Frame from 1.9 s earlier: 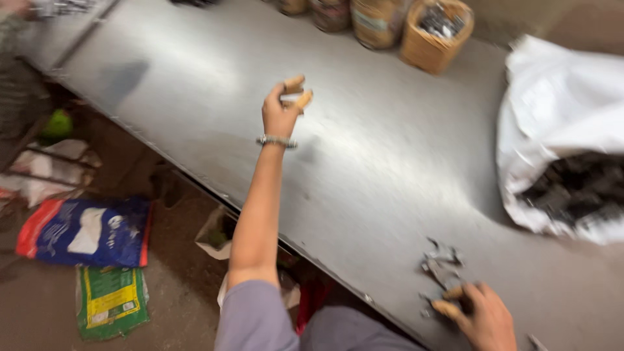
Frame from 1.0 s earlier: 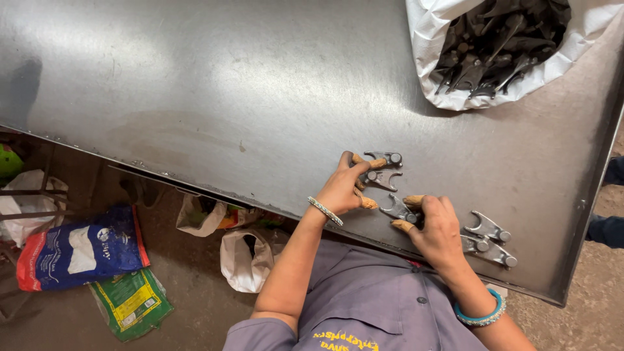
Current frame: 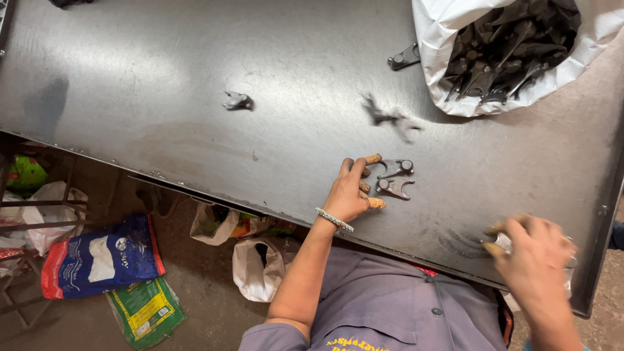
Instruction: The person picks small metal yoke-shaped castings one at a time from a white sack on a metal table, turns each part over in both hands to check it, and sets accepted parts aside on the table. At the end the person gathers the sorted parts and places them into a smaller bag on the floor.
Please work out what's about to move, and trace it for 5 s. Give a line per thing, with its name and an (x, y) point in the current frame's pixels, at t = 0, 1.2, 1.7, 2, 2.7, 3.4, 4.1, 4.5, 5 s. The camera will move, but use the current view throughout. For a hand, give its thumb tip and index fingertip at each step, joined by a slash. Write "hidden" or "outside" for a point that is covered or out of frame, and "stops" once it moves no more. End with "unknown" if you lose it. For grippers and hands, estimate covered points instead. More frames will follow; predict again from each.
metal yoke casting: (395, 168) (395, 175) (389, 198) stops
metal yoke casting: hidden (449, 132) (439, 197) (433, 217) (418, 211) (414, 208) (441, 183) hidden hidden
metal yoke casting: hidden (410, 108) (409, 157) (407, 157) (407, 157) (407, 157) (407, 157) (403, 157) (435, 202)
metal yoke casting: hidden (428, 125) (424, 167) (416, 165) stops
left hand: (378, 203)/(374, 161) (416, 120)/(417, 101) (397, 179)/(407, 158) (395, 202)/(394, 186) (399, 207)/(401, 204) (392, 195)/(399, 201) (322, 149)/(301, 140) (279, 117)/(258, 99) (274, 115)/(245, 94)
right hand: (485, 250)/(492, 231) (445, 149)/(449, 129) (448, 212)/(447, 191) (455, 223)/(459, 199) (438, 228)/(443, 194) (433, 218)/(429, 210) (455, 168)/(459, 168) (436, 181)/(415, 155) (434, 215)/(442, 197)

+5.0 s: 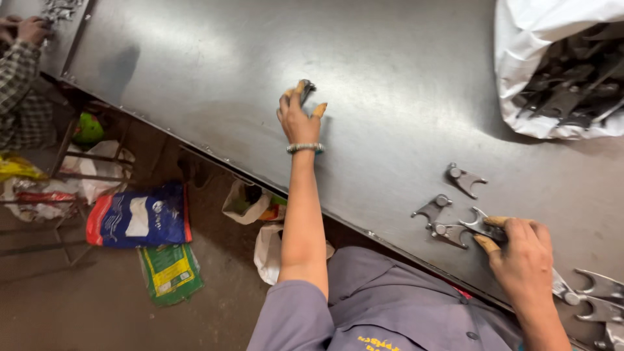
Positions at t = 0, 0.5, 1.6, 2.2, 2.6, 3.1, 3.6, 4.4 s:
metal yoke casting: (305, 92) (354, 118) (430, 198) hidden hidden hidden (449, 192) (495, 216)
metal yoke casting: (483, 224) (488, 230) (485, 235) (452, 209) (281, 163) (221, 200) hidden hidden
metal yoke casting: (465, 179) (465, 179) (465, 179) (465, 179) (465, 179) (465, 179) (465, 179) (440, 190)
left hand: (326, 108)/(301, 84) (372, 130)/(353, 99) (436, 205)/(432, 189) (427, 196)/(427, 200) (268, 169)/(268, 173) (213, 202)/(216, 202) (263, 159)/(257, 155) (454, 250)/(434, 180)
right hand: (479, 238)/(492, 221) (477, 238)/(504, 226) (509, 242)/(499, 238) (474, 218)/(484, 209) (484, 207)/(493, 193) (488, 202)/(496, 187) (471, 223)/(490, 214) (494, 222)/(506, 207)

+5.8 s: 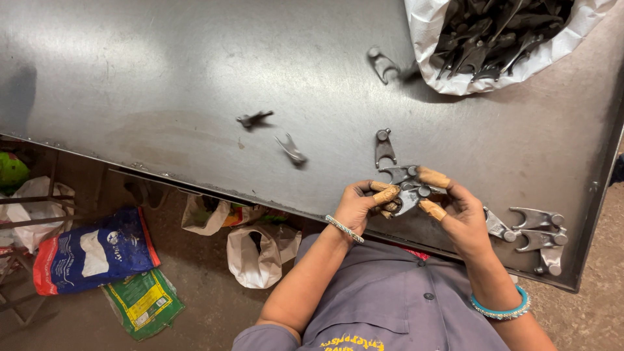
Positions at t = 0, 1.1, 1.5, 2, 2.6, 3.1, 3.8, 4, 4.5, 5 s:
metal yoke casting: (409, 198) (392, 185) (350, 118) hidden hidden (367, 171) (254, 151) (177, 187) hidden hidden
metal yoke casting: (383, 65) (383, 65) (383, 65) (385, 59) (384, 117) (376, 131) stops
metal yoke casting: (411, 74) (411, 74) (409, 80) (433, 136) (440, 167) (434, 175) (435, 166) (435, 163) (436, 159) (414, 189)
left hand: (389, 191)/(392, 188) (367, 172)/(387, 177) (383, 124)/(360, 96) (404, 85)/(378, 43) (381, 135)/(382, 104) (390, 173)/(385, 157) (252, 160)/(253, 154) (170, 195)/(172, 195) (164, 202)/(174, 202) (257, 121)/(241, 113)
right hand: (427, 207)/(426, 180) (402, 203)/(405, 190) (413, 114)/(406, 90) (423, 157)/(425, 143) (445, 180)/(447, 150) (430, 187)/(454, 162) (425, 166)/(433, 142) (428, 163)/(433, 139) (432, 176)/(436, 150) (409, 195)/(418, 176)

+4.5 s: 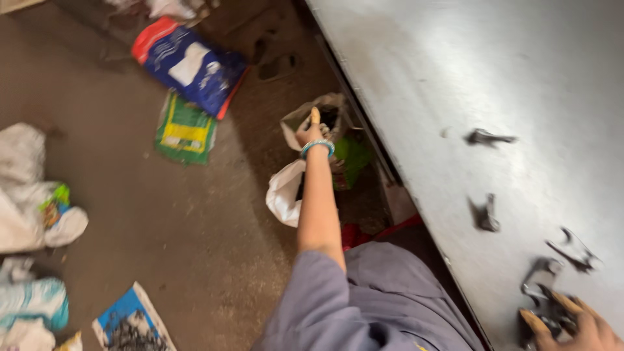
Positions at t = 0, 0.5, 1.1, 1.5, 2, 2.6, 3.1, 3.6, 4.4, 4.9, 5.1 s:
metal yoke casting: hidden hidden (562, 336) (568, 346) (561, 342) (570, 350) outside hidden hidden hidden hidden
metal yoke casting: (541, 276) (541, 276) (541, 276) (541, 276) (541, 276) (541, 276) (541, 276) (541, 276) (541, 276) (531, 281) (517, 287)
metal yoke casting: (558, 312) (541, 328) hidden hidden hidden hidden hidden hidden hidden hidden hidden
metal yoke casting: (489, 138) (489, 138) (501, 188) (499, 208) stops
metal yoke casting: (487, 213) (487, 213) (487, 213) (495, 228) (492, 252) (489, 282) stops
metal yoke casting: hidden hidden hidden hidden hidden hidden hidden hidden outside (579, 251) (579, 251)
left hand: (314, 103)/(316, 109) (472, 133)/(461, 112) (496, 191)/(490, 176) (508, 235)/(510, 218) (529, 300)/(537, 300) (533, 324)/(536, 319) outside outside outside (545, 299)/(558, 280) (542, 268)/(554, 268)
right hand: (529, 315)/(559, 303) (524, 322)/(552, 319) (526, 333)/(565, 330) (527, 341)/outside (536, 350)/(552, 342) outside/(535, 336) outside outside (514, 350)/outside outside/(543, 342) outside/(542, 338)

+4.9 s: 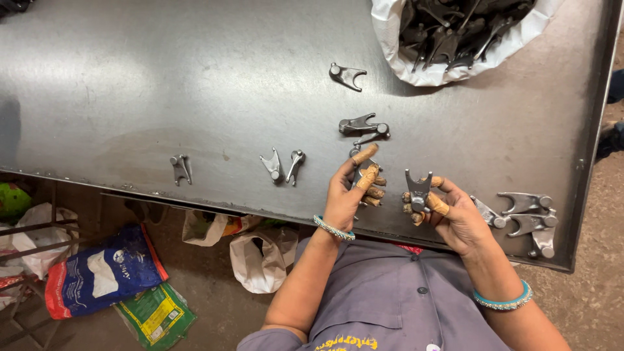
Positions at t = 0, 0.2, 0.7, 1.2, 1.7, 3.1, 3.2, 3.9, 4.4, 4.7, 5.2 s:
metal yoke casting: (418, 190) (418, 189) (419, 178) (350, 167) (179, 225) hidden hidden hidden hidden hidden hidden
metal yoke casting: (365, 168) (365, 179) (370, 175) (345, 175) (184, 229) hidden hidden hidden hidden hidden hidden
metal yoke casting: (294, 166) (294, 166) (294, 166) (294, 166) (294, 166) (294, 166) (310, 158) (358, 139) stops
metal yoke casting: (180, 169) (180, 169) (180, 169) (180, 169) (180, 169) (279, 176) (295, 172) (339, 161) stops
metal yoke casting: (272, 166) (272, 166) (272, 166) (272, 166) (272, 166) (282, 163) (300, 163) (349, 151) stops
metal yoke casting: (357, 124) (357, 124) (357, 124) (357, 124) (361, 113) (400, 186) (398, 193) (408, 189) (404, 183) (399, 179) hidden
left hand: (375, 172)/(374, 149) (350, 159)/(367, 144) (331, 162)/(367, 143) (325, 158)/(333, 141) (164, 233)/(160, 231) (302, 191)/(270, 147) (308, 189)/(288, 146) (389, 193)/(386, 181) (380, 182)/(383, 180) (366, 176)/(373, 170) (344, 186)/(307, 151)
right hand: (432, 198)/(425, 183) (433, 195)/(423, 182) (430, 189)/(439, 173) (363, 176)/(375, 156) (364, 124)/(356, 102) (408, 193)/(408, 167) (411, 197)/(409, 171) (421, 194)/(418, 169) (424, 182)/(418, 185) (408, 188)/(411, 179) (370, 162)/(375, 131)

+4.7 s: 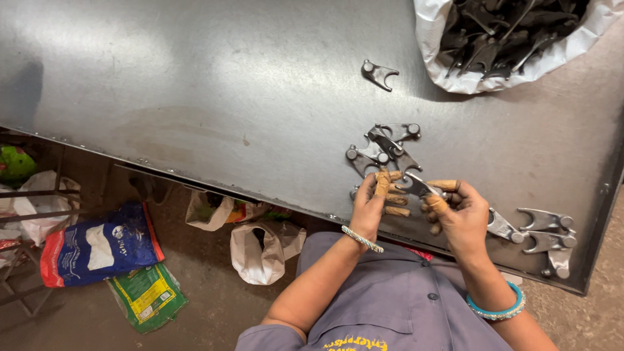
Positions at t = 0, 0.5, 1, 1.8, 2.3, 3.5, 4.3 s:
metal yoke casting: (361, 161) (361, 161) (363, 162) (411, 171) (411, 171) (411, 171) (420, 174)
metal yoke casting: (374, 152) (374, 152) (374, 152) (374, 152) (419, 159) (455, 192) (363, 182)
metal yoke casting: (406, 161) (401, 159) (431, 182) (430, 196) (376, 200) (397, 208) (358, 198)
left hand: (386, 179)/(393, 174) (364, 187)/(330, 147) (382, 197)/(345, 153) (393, 183)/(399, 176) (380, 178)/(387, 168) (405, 190)/(408, 175) (346, 164)/(373, 163)
right hand: (428, 196)/(432, 188) (393, 166)/(403, 135) (429, 190)/(441, 168) (444, 197)/(436, 179) (418, 184)/(425, 160) (470, 198)/(462, 185) (405, 182)/(433, 159)

